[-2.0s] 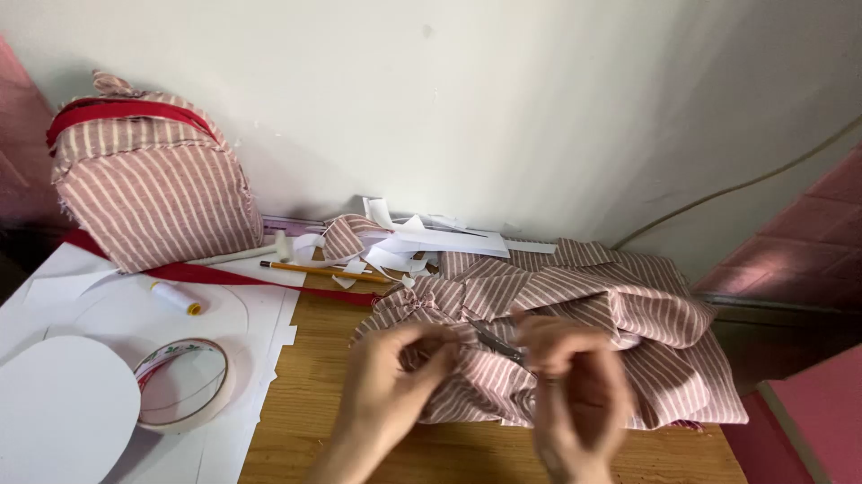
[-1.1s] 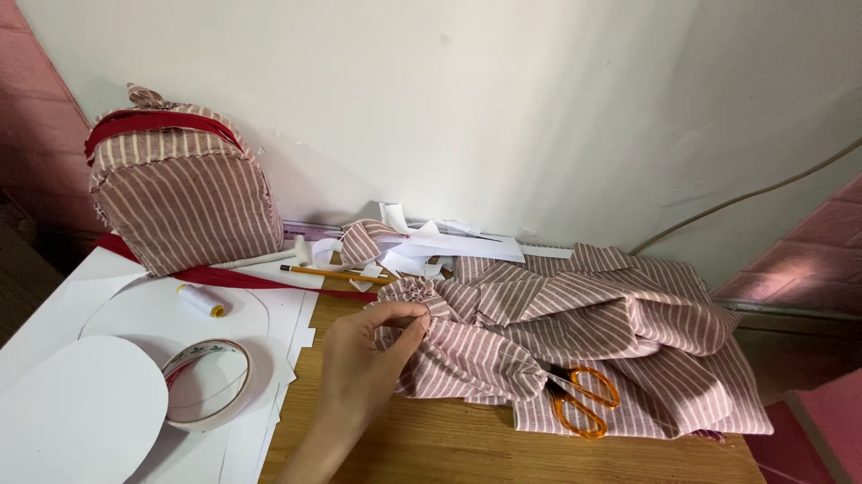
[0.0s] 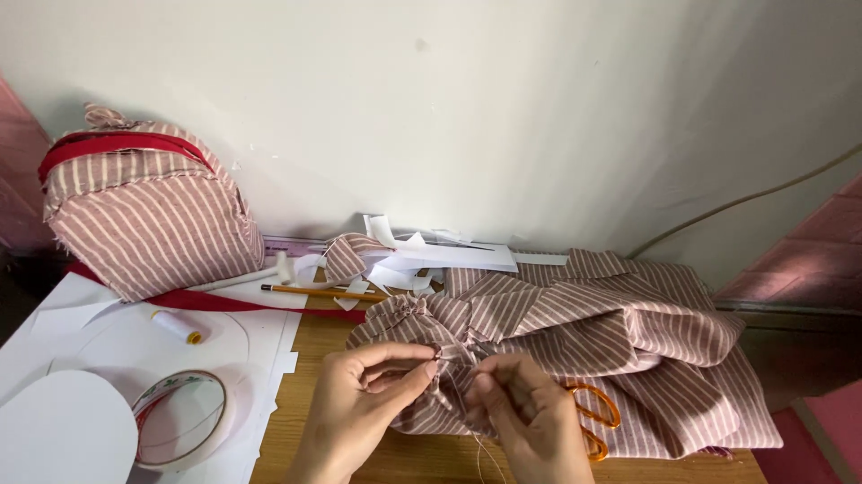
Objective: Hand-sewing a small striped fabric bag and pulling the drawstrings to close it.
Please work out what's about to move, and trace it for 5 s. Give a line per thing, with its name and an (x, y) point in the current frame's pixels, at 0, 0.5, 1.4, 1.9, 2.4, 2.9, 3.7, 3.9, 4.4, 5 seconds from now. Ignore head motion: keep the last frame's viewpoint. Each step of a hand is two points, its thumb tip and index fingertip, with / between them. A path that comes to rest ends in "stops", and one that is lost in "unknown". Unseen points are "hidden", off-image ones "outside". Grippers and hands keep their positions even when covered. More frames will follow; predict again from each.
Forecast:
sewing needle with thread: (470, 366) (446, 382) (455, 381) (459, 379) (464, 375) (464, 377) (469, 375) (463, 376) (456, 384) (471, 396)
left hand: (435, 375)/(437, 354) (440, 377)/(442, 361) (450, 384)/(452, 373) (460, 396)/(452, 375) (459, 391)/(451, 367) (458, 387)/(454, 364) (469, 391)/(448, 356) (453, 388)/(459, 366) (449, 376)/(448, 359) (452, 377)/(454, 364)
right hand: (481, 390)/(471, 387) (454, 405)/(450, 392) (461, 399)/(457, 392) (474, 388)/(467, 384) (474, 387)/(469, 381) (476, 391)/(466, 388) (481, 386)/(476, 380) (473, 390)/(472, 385) (462, 405)/(459, 395) (473, 406)/(475, 412)

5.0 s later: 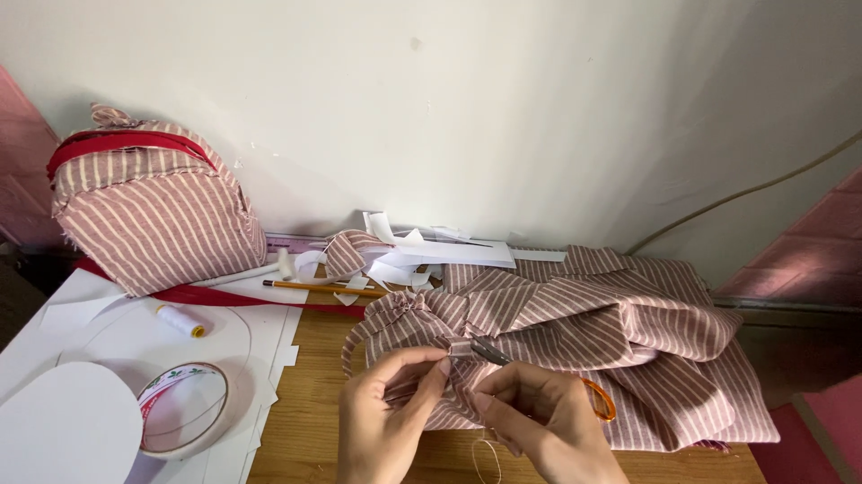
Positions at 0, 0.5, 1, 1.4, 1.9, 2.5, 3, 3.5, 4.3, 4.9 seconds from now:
sewing needle with thread: (467, 390) (492, 365) (462, 376) (464, 379) (465, 377) (463, 378) (462, 379) (464, 374) (458, 386) (460, 388)
left hand: (448, 371)/(450, 358) (448, 368)/(450, 358) (450, 371)/(453, 363) (452, 379)/(449, 364) (454, 377)/(451, 365) (451, 385)/(431, 375) (454, 387)/(431, 383) (463, 387)/(461, 360) (448, 379)/(455, 368) (453, 378)/(457, 369)
right hand: (470, 400)/(471, 406) (497, 384)/(494, 380) (470, 394)/(468, 391) (475, 392)/(468, 388) (480, 384)/(471, 386) (478, 387)/(468, 388) (475, 390)/(467, 384) (481, 386)/(467, 376) (469, 403)/(457, 401) (473, 408)/(463, 403)

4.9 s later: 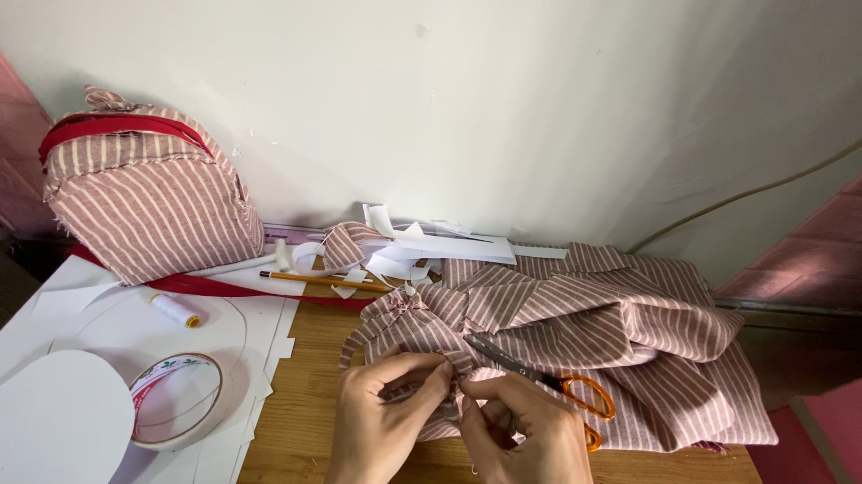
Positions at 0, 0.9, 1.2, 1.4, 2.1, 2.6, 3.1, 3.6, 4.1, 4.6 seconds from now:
sewing needle with thread: (458, 384) (471, 378) (475, 378) (475, 379) (473, 374) (469, 368) (481, 377) (477, 375) (480, 369) (489, 358)
left hand: (450, 374)/(454, 366) (457, 393)/(464, 370) (463, 393)/(467, 376) (465, 395)/(466, 381) (454, 388)/(454, 365) (456, 393)/(459, 365) (468, 400)/(466, 384) (463, 395)/(443, 418) (469, 405)/(445, 424) (458, 412)/(456, 434)
right hand: (470, 406)/(460, 400) (488, 375)/(481, 383) (499, 367)/(486, 377) (497, 368)/(484, 376) (504, 376)/(483, 381) (483, 378)/(477, 357) (501, 384)/(490, 370) (480, 389)/(483, 373) (492, 378)/(473, 376) (509, 359)/(495, 358)

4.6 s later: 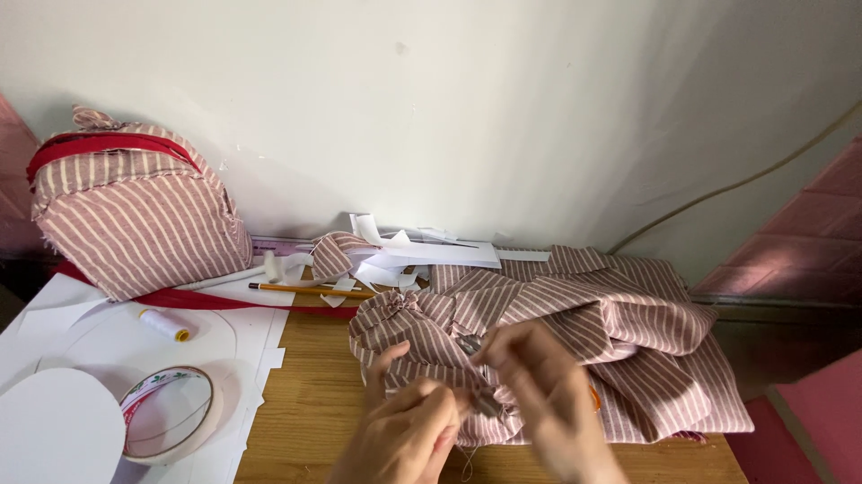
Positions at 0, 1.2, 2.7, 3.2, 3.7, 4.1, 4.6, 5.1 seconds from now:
small striped fabric bag: (436, 372) (441, 370) (363, 388) (366, 415) (368, 420) (360, 419) (362, 425) (354, 424)
sewing needle with thread: (474, 360) hidden hidden (460, 391) (453, 391) (454, 398) (464, 397) (457, 401)
left hand: (447, 415)/(445, 436) (478, 428)/(470, 404) (440, 384)/(448, 344) (436, 385)/(431, 362) (438, 387)/(437, 363) (441, 394)/(442, 374) (448, 397)/(454, 393) (443, 381)/(444, 370)
right hand: (494, 360)/(480, 360) (833, 238)/(817, 245) unknown

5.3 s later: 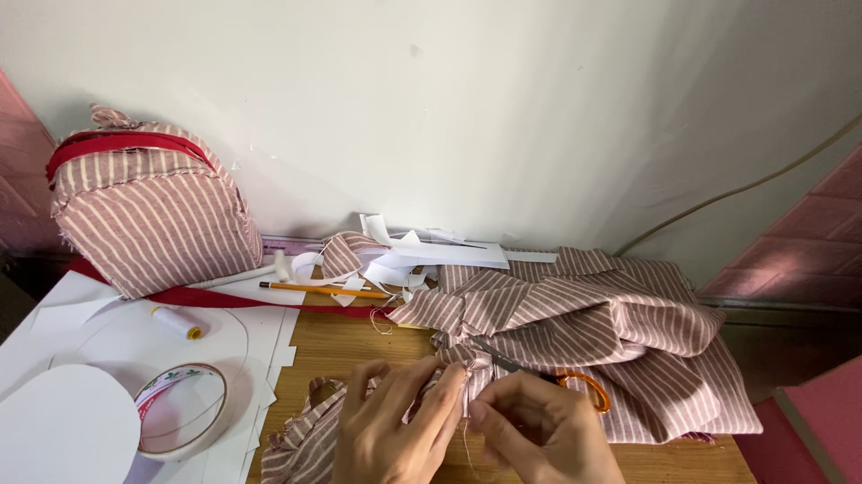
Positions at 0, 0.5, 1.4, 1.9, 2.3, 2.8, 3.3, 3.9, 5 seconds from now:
sewing needle with thread: (467, 401) (462, 397) (466, 375) (469, 370) (467, 376) (467, 377) (571, 410) (480, 383) (475, 370)
left hand: (457, 378)/(461, 367) (456, 380)/(455, 365) (453, 385)/(455, 364) (454, 387)/(461, 361) (454, 387)/(457, 360) (453, 375)/(454, 350) (433, 359)/(438, 348) (456, 378)/(457, 360) (445, 368)/(450, 355)
right hand: (470, 414)/(473, 421) (466, 405)/(476, 427) (465, 394)/(470, 407) (474, 385)/(475, 388) (471, 389)/(475, 399) (473, 401)/(470, 389) (581, 430)/(579, 420) (505, 397)/(444, 387) unknown

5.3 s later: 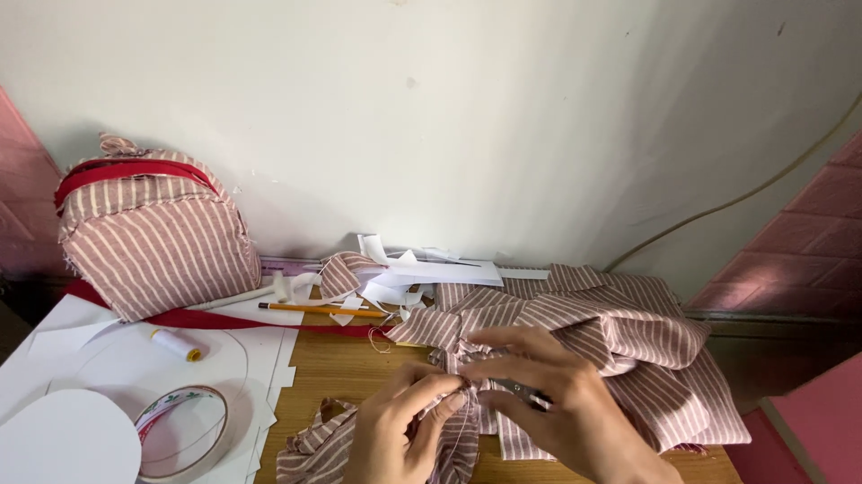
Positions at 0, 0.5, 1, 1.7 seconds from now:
right hand: (483, 399)/(462, 366) (475, 407)/(468, 375) (487, 397)/(462, 381) (469, 382)/(465, 383)

